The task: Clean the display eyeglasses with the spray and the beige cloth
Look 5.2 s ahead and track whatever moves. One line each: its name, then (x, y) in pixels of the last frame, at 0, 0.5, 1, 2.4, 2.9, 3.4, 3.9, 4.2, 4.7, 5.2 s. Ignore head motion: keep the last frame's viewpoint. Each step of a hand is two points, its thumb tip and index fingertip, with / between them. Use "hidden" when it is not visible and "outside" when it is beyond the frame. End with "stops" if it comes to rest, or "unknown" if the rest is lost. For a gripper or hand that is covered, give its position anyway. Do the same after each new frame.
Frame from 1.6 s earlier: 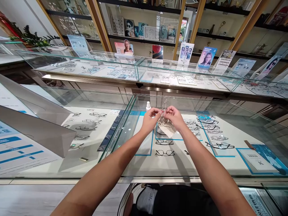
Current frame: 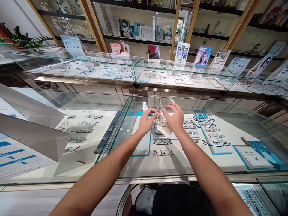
small white spray bottle: (145, 108) (145, 108) (145, 108) (145, 108) (145, 108) (145, 108) (146, 109) (146, 109) (148, 115) (150, 117)
left hand: (159, 112)/(158, 114) (161, 114)/(160, 115) (157, 111)/(156, 112) (159, 113)/(158, 114) (157, 112)/(158, 113) (152, 110)/(153, 107) (149, 112)/(149, 109) (150, 109)/(149, 109) (146, 103)/(150, 118) (152, 107)/(154, 118)
right hand: (163, 109)/(165, 109) (164, 110)/(165, 108) (172, 109)/(171, 111) (158, 115)/(155, 111) (157, 114)/(155, 111) (160, 111)/(158, 110) (161, 111)/(158, 111) (161, 111)/(158, 110) (158, 112)/(155, 116) (157, 115)/(154, 118)

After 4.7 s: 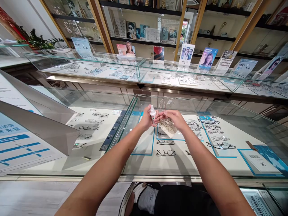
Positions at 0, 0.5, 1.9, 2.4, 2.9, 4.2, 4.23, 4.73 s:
thin metal-framed eyeglasses: (162, 112) (161, 112) (168, 108) (169, 108) (170, 107) (176, 103) stops
small white spray bottle: (153, 115) (155, 116) (159, 121) (156, 118) (144, 110) stops
left hand: (151, 103)/(155, 118) (157, 107)/(158, 117) (163, 114)/(161, 124) (157, 107)/(159, 121) (144, 103)/(147, 111) (155, 109)/(146, 94) (159, 111)/(152, 96) (165, 116)/(166, 119)
right hand: (163, 112)/(159, 116) (162, 115)/(158, 118) (168, 108)/(163, 110) (169, 107)/(165, 109) (170, 107)/(166, 108) (176, 104)/(171, 105) stops

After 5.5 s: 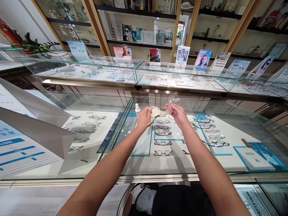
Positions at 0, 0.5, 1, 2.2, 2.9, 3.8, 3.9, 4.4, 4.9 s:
thin metal-framed eyeglasses: (171, 104) (169, 104) (168, 105) (160, 107) (162, 108) stops
beige cleaning cloth: (155, 114) (153, 113) (158, 115) (158, 120) (161, 120) (161, 120) (161, 120) (160, 117) (162, 119)
left hand: (152, 108)/(151, 114) (149, 104)/(156, 111) (156, 110)/(160, 110) (161, 113)/(163, 112) (162, 112)/(155, 118) (162, 112)/(159, 117) (162, 112)/(160, 118) (162, 113)/(163, 114) (164, 116)/(166, 115)
right hand: (171, 104)/(166, 105) (169, 105)/(165, 106) (168, 106)/(164, 107) (161, 110)/(156, 111) (162, 109)/(159, 109) (161, 110)/(158, 111) (161, 110)/(158, 110) (160, 110)/(157, 109) (161, 110)/(157, 108)

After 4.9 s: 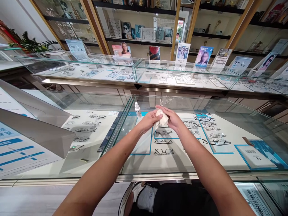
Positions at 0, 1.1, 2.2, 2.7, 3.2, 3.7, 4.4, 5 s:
thin metal-framed eyeglasses: (162, 107) (161, 108) (162, 107) (170, 104) (160, 109) (156, 114) (156, 112) (158, 119)
beige cleaning cloth: (162, 118) (161, 119) (159, 118) (156, 112) (160, 120) (152, 126) (153, 123) (155, 120)
left hand: (164, 115)/(166, 114) (161, 111)/(162, 117) (164, 113)/(162, 115) (149, 104)/(153, 108) (154, 110)/(160, 112) (154, 112)/(156, 116) (155, 109)/(154, 116) (156, 110)/(156, 117)
right hand: (161, 109)/(156, 107) (161, 108)/(155, 108) (161, 110)/(160, 110) (170, 103)/(170, 103) (159, 111)/(156, 111) (157, 117)/(155, 117) (160, 112)/(160, 114) (158, 117)/(159, 119)

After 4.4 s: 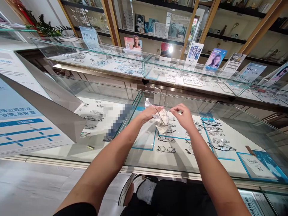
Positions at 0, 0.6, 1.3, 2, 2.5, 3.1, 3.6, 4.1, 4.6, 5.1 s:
thin metal-framed eyeglasses: (166, 109) (167, 117) (168, 116) (168, 117) (168, 116) (169, 117) (170, 117) (174, 107) (170, 108) (171, 107)
beige cleaning cloth: (162, 121) (164, 118) (165, 114) (165, 114) (166, 114) (165, 114) (166, 114) (169, 117) (172, 122) (171, 119)
left hand: (165, 107)/(163, 114) (166, 107)/(164, 114) (165, 108)/(166, 110) (168, 112)/(166, 111) (168, 112)/(168, 112) (168, 112)/(168, 110) (166, 105)/(168, 109) (168, 109)/(169, 115) (173, 113)/(173, 118) (176, 114)/(175, 114)
right hand: (171, 110)/(169, 112) (167, 115)/(167, 117) (169, 114)/(169, 114) (167, 117)/(167, 118) (167, 116)/(168, 117) (169, 114)/(168, 116) (169, 113)/(168, 115) (176, 108)/(174, 109) (172, 109)/(171, 110) (173, 108)/(171, 109)

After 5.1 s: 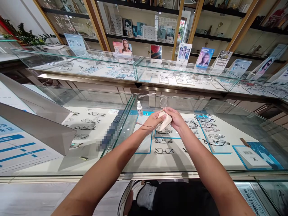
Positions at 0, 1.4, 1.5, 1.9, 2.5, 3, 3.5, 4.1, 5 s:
thin metal-framed eyeglasses: (163, 109) (161, 110) (162, 110) (165, 107) (162, 112) (160, 113) (160, 113) (160, 113) (174, 101)
beige cleaning cloth: (164, 121) (157, 122) (157, 122) (159, 117) (161, 111) (159, 112) (158, 109) (158, 111) (154, 110)
left hand: (168, 115)/(168, 115) (161, 109)/(159, 116) (161, 110)/(159, 117) (156, 106)/(159, 109) (160, 108)/(163, 110) (160, 109)/(159, 110) (161, 111)/(159, 106) (161, 110)/(159, 107) (149, 103)/(154, 108)
right hand: (164, 109)/(164, 110) (164, 110)/(161, 109) (164, 110)/(162, 109) (169, 106)/(168, 107) (164, 111)/(164, 114) (161, 115)/(161, 119) (158, 114)/(160, 117) (160, 114)/(161, 115) (174, 103)/(173, 104)

